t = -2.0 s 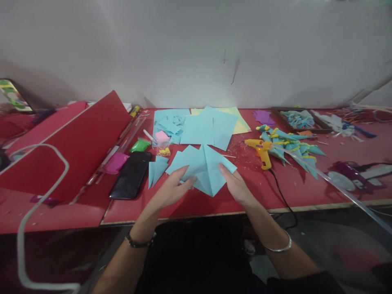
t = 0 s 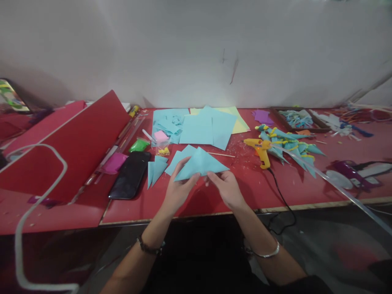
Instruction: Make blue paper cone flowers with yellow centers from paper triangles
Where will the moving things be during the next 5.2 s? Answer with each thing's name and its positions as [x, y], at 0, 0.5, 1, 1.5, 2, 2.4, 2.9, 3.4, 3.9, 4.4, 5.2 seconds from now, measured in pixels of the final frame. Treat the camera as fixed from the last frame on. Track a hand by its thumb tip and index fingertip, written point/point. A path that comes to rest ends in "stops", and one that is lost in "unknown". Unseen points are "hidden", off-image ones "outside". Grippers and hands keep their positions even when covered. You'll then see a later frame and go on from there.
folded blue paper triangle: [200, 164] [203, 155] [197, 141] [194, 152] [193, 152] [194, 150] [194, 150] [193, 149] [197, 153] [199, 150] [199, 143]
left hand: [199, 173]/[193, 160] [201, 165]/[199, 172] [199, 150]/[200, 152] [199, 156]/[204, 156] [200, 153]/[197, 161] [198, 149]/[196, 160] [197, 148]/[196, 161] [195, 146]/[189, 161] [201, 155]/[191, 166] [198, 152]/[191, 161] [192, 144]/[195, 149]
right hand: [208, 172]/[206, 179] [207, 163]/[206, 171] [200, 149]/[202, 151] [196, 159]/[191, 156] [201, 149]/[202, 150] [201, 148]/[206, 152] [202, 148]/[204, 147] [201, 148]/[200, 152] [199, 151]/[202, 155] [203, 147]/[206, 154] [205, 146]/[204, 151]

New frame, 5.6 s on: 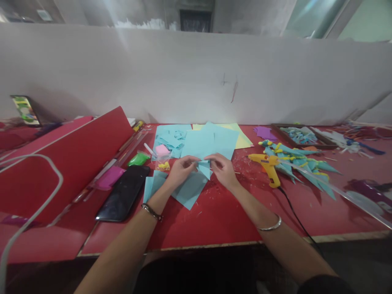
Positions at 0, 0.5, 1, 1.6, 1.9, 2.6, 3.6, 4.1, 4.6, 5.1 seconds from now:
left hand: [198, 164]/[200, 161] [197, 160]/[199, 158] [200, 163]/[200, 157] [200, 163]/[196, 172] [198, 162]/[195, 171] [205, 168]/[201, 177] [205, 167]/[202, 172] [199, 162]/[195, 168] [201, 161]/[196, 167] [198, 158]/[196, 164]
right hand: [211, 160]/[205, 161] [209, 162]/[203, 160] [208, 160]/[211, 159] [209, 162]/[206, 156] [210, 167]/[201, 163] [206, 162]/[210, 165] [205, 161]/[207, 168] [205, 163]/[206, 169] [204, 164]/[208, 175] [201, 166]/[205, 178]

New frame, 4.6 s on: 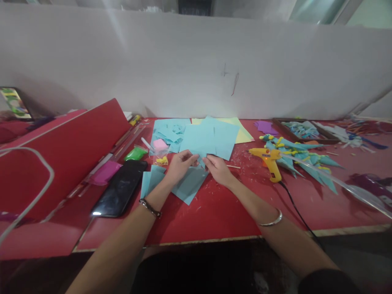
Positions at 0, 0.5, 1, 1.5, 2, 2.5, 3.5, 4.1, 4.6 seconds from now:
folded blue paper triangle: [199, 160] [198, 157] [199, 158] [199, 158] [196, 156] [195, 154] [196, 163] [176, 154] [175, 154]
blue paper sheet: [189, 182] [189, 182] [189, 182] [189, 182] [189, 182] [189, 182] [189, 182] [186, 176] [189, 174]
left hand: [200, 155]/[195, 162] [196, 152]/[195, 159] [201, 156]/[197, 163] [197, 153]/[194, 163] [190, 148]/[188, 156] [188, 149]/[187, 154] [196, 156]/[192, 165] [178, 146]/[176, 151] [176, 144]/[177, 150]
right hand: [202, 158]/[207, 169] [199, 160]/[204, 172] [200, 160]/[204, 169] [199, 161]/[203, 170] [198, 163]/[202, 173] [203, 159]/[206, 167] [199, 163]/[200, 167] [195, 179]/[196, 155] [207, 161]/[202, 152]

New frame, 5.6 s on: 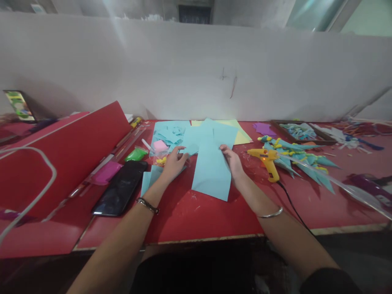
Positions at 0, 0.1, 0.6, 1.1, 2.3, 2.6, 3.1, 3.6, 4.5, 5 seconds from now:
blue paper sheet: [213, 171] [212, 172] [208, 174] [212, 172] [214, 183] [219, 203] [213, 199] stops
left hand: [188, 154]/[187, 149] [187, 154]/[186, 149] [186, 156]/[186, 156] [196, 158]/[198, 150] [206, 169]/[205, 154] [205, 197]/[210, 186] [208, 208]/[209, 177] [213, 209]/[208, 172] [211, 214]/[209, 177] [211, 217]/[209, 180]
right hand: [222, 153]/[221, 149] [223, 153]/[222, 149] [220, 155]/[220, 152] [223, 153]/[222, 150] [234, 193]/[222, 193] [236, 209]/[227, 211] [219, 197]/[226, 202] [213, 192]/[219, 197] stops

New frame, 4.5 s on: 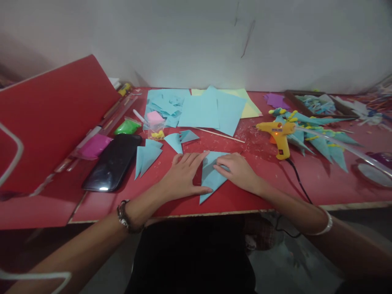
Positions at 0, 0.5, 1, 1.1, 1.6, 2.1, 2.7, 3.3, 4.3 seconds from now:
blue paper sheet: [212, 174] [213, 174] [214, 174] [214, 174] [214, 174] [215, 170] [216, 170] [216, 171] [219, 189]
left hand: [211, 191]/[210, 153] [211, 193]/[209, 156] [208, 198]/[210, 170] [207, 198]/[210, 175] [207, 201]/[213, 178] [201, 204]/[211, 175] [201, 203]/[212, 176] [199, 207]/[213, 174] [209, 214]/[216, 202]
right hand: [213, 166]/[220, 172] [213, 165]/[220, 172] [213, 165]/[220, 172] [213, 166]/[220, 172] [213, 165]/[221, 171] [216, 188]/[207, 187] [237, 183]/[227, 182] [240, 180]/[230, 165] [229, 213]/[221, 191]

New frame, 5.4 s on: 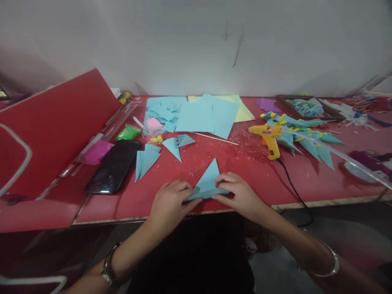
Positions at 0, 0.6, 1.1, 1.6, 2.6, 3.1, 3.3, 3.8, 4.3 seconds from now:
left hand: [199, 198]/[194, 199] [197, 194]/[183, 200] [192, 201]/[208, 196] [178, 205]/[194, 200] [171, 215]/[190, 202] [168, 215]/[189, 203] [169, 214]/[189, 203] [171, 221]/[188, 203] [202, 184]/[207, 173]
right hand: [213, 196]/[216, 196] [212, 188]/[219, 192] [212, 188]/[217, 191] [220, 186]/[223, 186] [220, 211]/[208, 198] [232, 206]/[220, 197] [239, 198]/[230, 192] [213, 192]/[204, 184] [220, 164]/[212, 174]

